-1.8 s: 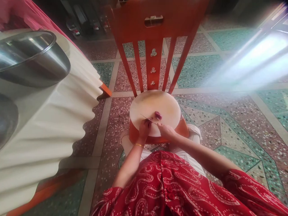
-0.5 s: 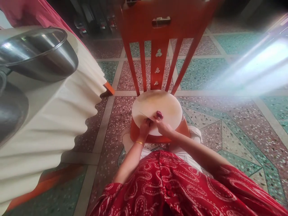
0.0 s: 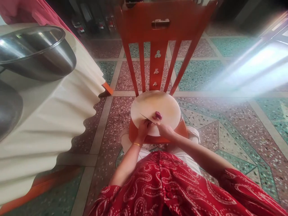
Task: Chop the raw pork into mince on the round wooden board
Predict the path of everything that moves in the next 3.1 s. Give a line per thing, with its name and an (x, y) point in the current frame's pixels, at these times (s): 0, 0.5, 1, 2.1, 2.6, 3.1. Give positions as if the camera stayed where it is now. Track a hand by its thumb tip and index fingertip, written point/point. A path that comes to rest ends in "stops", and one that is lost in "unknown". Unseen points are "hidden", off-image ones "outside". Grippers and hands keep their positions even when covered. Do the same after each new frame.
kitchen cleaver: (150, 120) (155, 121) (151, 121) (150, 120) (145, 115) (150, 117)
right hand: (159, 129)/(155, 123) (164, 129)/(158, 121) (160, 129)/(156, 124) (158, 131)/(155, 124) (153, 124)/(151, 121) (158, 126)/(152, 118)

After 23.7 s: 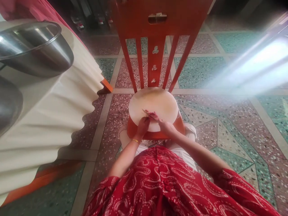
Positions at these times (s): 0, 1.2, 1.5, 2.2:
kitchen cleaver: (153, 116) (144, 114) (153, 117) (152, 118)
right hand: (161, 126)/(157, 120) (153, 121)/(149, 117) (160, 124)/(155, 116) (159, 125)/(154, 116)

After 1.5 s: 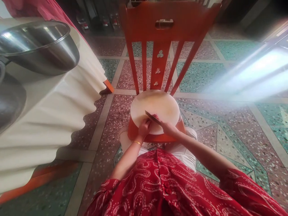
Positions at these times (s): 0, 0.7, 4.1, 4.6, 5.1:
kitchen cleaver: (155, 119) (154, 120) hidden (142, 119) hidden

